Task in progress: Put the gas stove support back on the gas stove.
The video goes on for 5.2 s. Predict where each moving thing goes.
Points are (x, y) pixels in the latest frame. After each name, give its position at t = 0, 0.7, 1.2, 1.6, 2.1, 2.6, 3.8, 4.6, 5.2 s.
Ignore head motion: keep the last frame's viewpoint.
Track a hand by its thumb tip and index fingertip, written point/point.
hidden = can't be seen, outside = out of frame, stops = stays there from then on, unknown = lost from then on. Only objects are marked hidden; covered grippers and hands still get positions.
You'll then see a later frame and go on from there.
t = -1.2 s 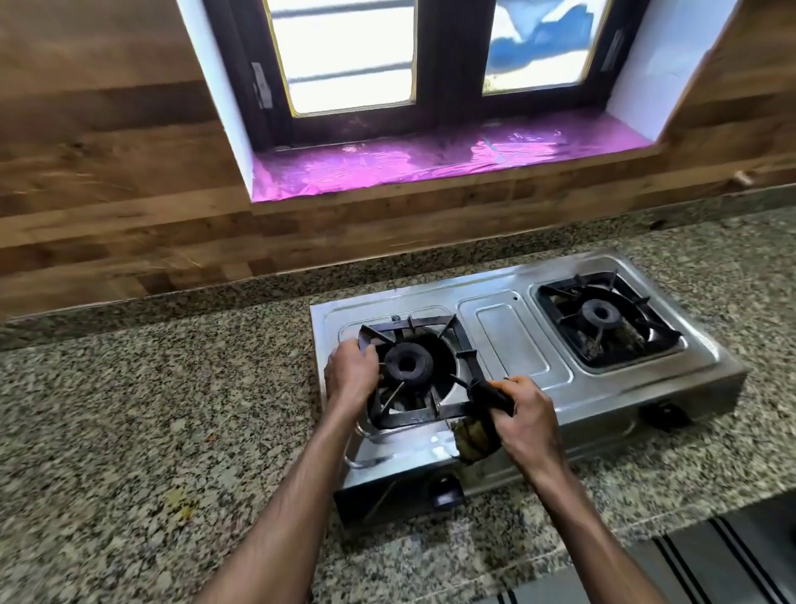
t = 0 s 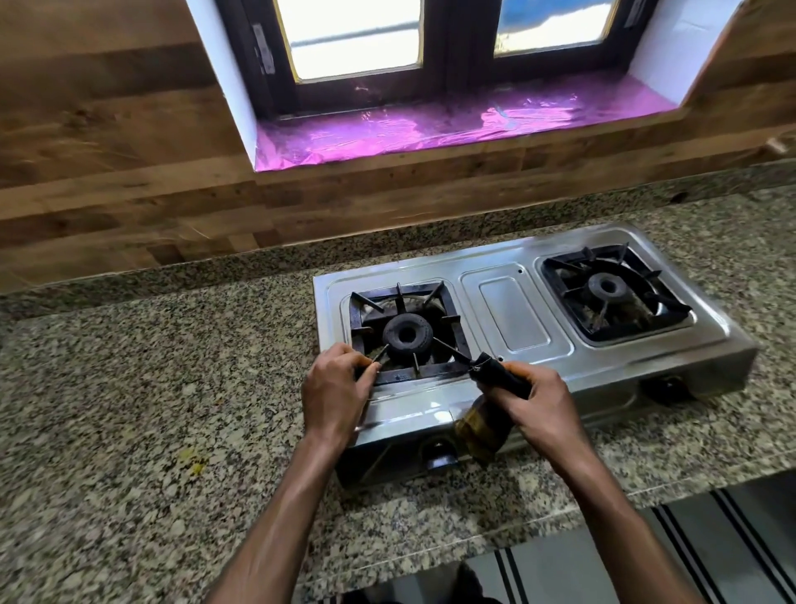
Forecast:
dark cleaning cloth: (488, 408) (489, 428) (491, 367) (494, 363) (547, 376) outside outside outside outside
left hand: (377, 366)/(367, 370) (381, 371)/(374, 378) (484, 405)/(474, 385) (494, 393)/(483, 392) (528, 355)/(511, 337) outside outside outside outside
right hand: (479, 383)/(485, 391) (474, 402)/(483, 418) (493, 355)/(476, 362) (499, 386)/(490, 360) (572, 363)/(573, 360) outside outside outside outside

